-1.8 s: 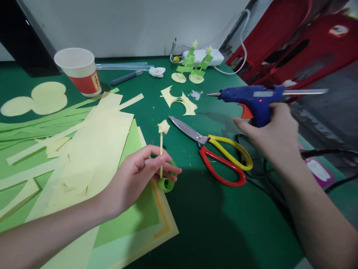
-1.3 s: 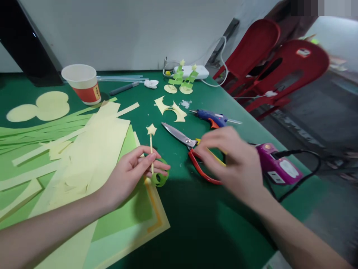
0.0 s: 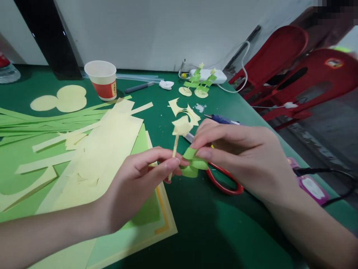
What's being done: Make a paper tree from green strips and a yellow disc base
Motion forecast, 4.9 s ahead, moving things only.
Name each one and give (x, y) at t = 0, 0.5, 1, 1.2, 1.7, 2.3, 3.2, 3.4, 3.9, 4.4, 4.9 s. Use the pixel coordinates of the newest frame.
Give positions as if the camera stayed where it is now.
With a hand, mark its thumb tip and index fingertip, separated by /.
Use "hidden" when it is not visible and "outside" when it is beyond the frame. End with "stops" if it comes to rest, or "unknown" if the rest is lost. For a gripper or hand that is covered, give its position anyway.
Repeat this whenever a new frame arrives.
yellow paper stick with star top: (176, 146) (180, 151) (183, 153) (183, 153) (186, 155) (188, 156) (188, 156) (188, 157) (187, 156) (187, 157) (179, 143)
curled green paper strip: (193, 163) (191, 166) (191, 165) (189, 162) (177, 157) (175, 154) (174, 152) (174, 152) (174, 152) (173, 152) (169, 133)
left hand: (178, 160)/(189, 172) (180, 164)/(186, 182) (182, 166)/(189, 183) (182, 167)/(189, 186) (183, 170)/(191, 182) (184, 176)/(191, 194) (183, 173)/(193, 186) (184, 173)/(193, 188) (184, 174)/(193, 189) (183, 174)/(198, 185) (181, 159)/(192, 170)
right hand: (189, 152)/(190, 157) (185, 156)/(190, 157) (188, 153)/(191, 153) (186, 150)/(189, 149) (182, 155)/(187, 146) (186, 155)/(188, 148) (184, 157)/(193, 157) (184, 158)/(191, 156) (183, 156)/(191, 157) (183, 158)/(190, 160) (194, 148)/(202, 144)

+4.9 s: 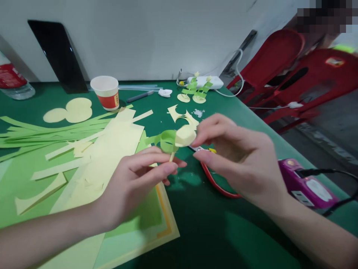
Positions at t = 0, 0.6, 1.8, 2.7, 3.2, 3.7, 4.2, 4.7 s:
yellow paper stick with star top: (175, 149) (180, 153) (183, 161) (179, 155) (183, 156) (190, 150) (188, 156) (181, 163)
curled green paper strip: (166, 140) (162, 141) (171, 149) (165, 143) (169, 146) (171, 143) (176, 146) (166, 145)
left hand: (177, 163)/(187, 173) (176, 171)/(180, 180) (174, 165)/(175, 171) (174, 166)/(181, 165) (174, 171)/(179, 165) (192, 209)/(190, 217) (181, 174)/(180, 159) (174, 168)/(180, 174)
right hand: (188, 153)/(194, 150) (172, 163)/(170, 168) (177, 167)/(182, 173) (173, 169)/(178, 177) (173, 172)/(178, 179) (175, 162)/(185, 172) (174, 172)/(182, 177) (173, 174)/(179, 180)

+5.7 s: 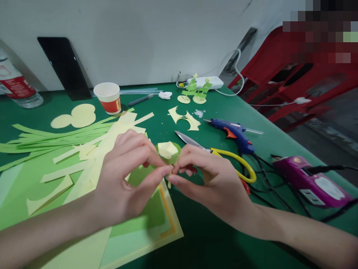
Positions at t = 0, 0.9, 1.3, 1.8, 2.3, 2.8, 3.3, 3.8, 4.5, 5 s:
yellow paper stick with star top: (169, 164) (178, 155) (179, 155) (180, 155) (185, 150) (192, 142) (187, 150) (181, 154) (191, 130) (185, 139)
curled green paper strip: (172, 153) (170, 145) (168, 147) (172, 144) (176, 140) (178, 139) (175, 147) (167, 155) (178, 141) (171, 137)
left hand: (168, 166)/(161, 176) (152, 161)/(164, 168) (156, 167)/(164, 184) (165, 154)/(168, 153) (153, 157)/(162, 172) (164, 155)/(173, 160) (171, 166)/(174, 168) (168, 163)/(169, 180) (181, 189)/(188, 195) (169, 187)/(179, 193)
right hand: (167, 176)/(174, 180) (174, 165)/(180, 170) (173, 165)/(181, 171) (175, 166)/(183, 171) (178, 160)/(186, 167) (182, 155)/(188, 163) (178, 164)/(180, 168) (174, 166)/(178, 175) (184, 145)/(188, 150) (180, 150)/(184, 157)

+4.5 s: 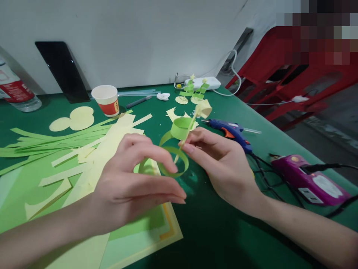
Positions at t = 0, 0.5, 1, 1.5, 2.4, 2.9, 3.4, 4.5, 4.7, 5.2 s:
yellow paper stick with star top: (188, 132) (181, 140) (182, 146) (177, 155) (173, 161) (175, 159) (175, 161) (173, 166) (174, 163) (177, 156)
curled green paper strip: (175, 143) (168, 139) (172, 158) (169, 144) (165, 150) (166, 148) (164, 148) (161, 153) (161, 150) (162, 153)
left hand: (178, 191)/(185, 198) (166, 189)/(177, 196) (148, 148)/(157, 151) (164, 163)/(174, 170) (166, 165)/(168, 173) (168, 164)/(166, 177) (161, 165)/(168, 170) (156, 170)/(162, 172) (156, 174)/(164, 177) (168, 183)/(179, 190)
right hand: (181, 147)/(185, 151) (177, 152)/(181, 159) (177, 156)/(180, 162) (172, 164)/(179, 169) (169, 174)/(174, 181) (169, 171)/(173, 178) (169, 173)/(172, 181) (166, 180)/(169, 186) (168, 175)/(170, 183) (172, 174)/(177, 181)

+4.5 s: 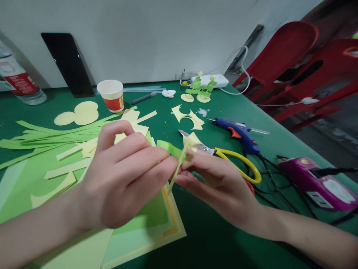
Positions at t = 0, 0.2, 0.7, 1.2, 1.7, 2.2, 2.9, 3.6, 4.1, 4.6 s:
yellow paper stick with star top: (181, 162) (182, 159) (186, 153) (187, 151) (188, 157) (185, 163) (184, 164) (187, 153) (184, 161) (185, 159)
curled green paper strip: (169, 149) (169, 146) (171, 148) (174, 146) (178, 145) (175, 151) (174, 156) (178, 152) (178, 148) (180, 142)
left hand: (165, 165)/(170, 168) (164, 170)/(172, 173) (178, 180)/(190, 187) (177, 171)/(188, 187) (172, 159)/(183, 162) (166, 157)/(175, 169) (162, 171)/(170, 182) unknown
right hand: (174, 177)/(176, 183) (176, 172)/(178, 180) (180, 171)/(185, 178) (181, 165)/(188, 173) (180, 169)/(186, 177) (178, 176)/(180, 183) (177, 180)/(179, 186) (180, 175)/(184, 185) (177, 174)/(182, 180) (178, 167)/(184, 173)

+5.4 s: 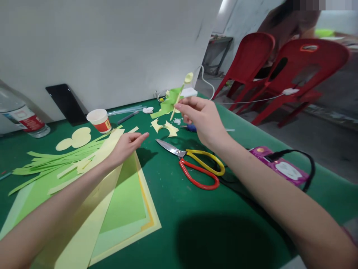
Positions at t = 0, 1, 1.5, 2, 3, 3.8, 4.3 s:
yellow paper stick with star top: (179, 98) (159, 121) (162, 118) (162, 117) (149, 127) (142, 140) (141, 147)
curled green paper strip: (168, 103) (150, 120) (150, 121) (158, 127) (147, 135) (142, 146) (142, 152)
left hand: (150, 134)/(137, 147) (157, 124)/(156, 118) (153, 127)/(147, 134) (157, 138)/(155, 143) (134, 130)/(135, 126) (145, 154)/(147, 154) (144, 158)/(145, 159)
right hand: (174, 107)/(176, 109) (157, 130)/(160, 132) (161, 127)/(164, 131) (161, 125)/(165, 128) (149, 137)/(152, 139) (143, 147)/(142, 147) (152, 142)/(149, 143)

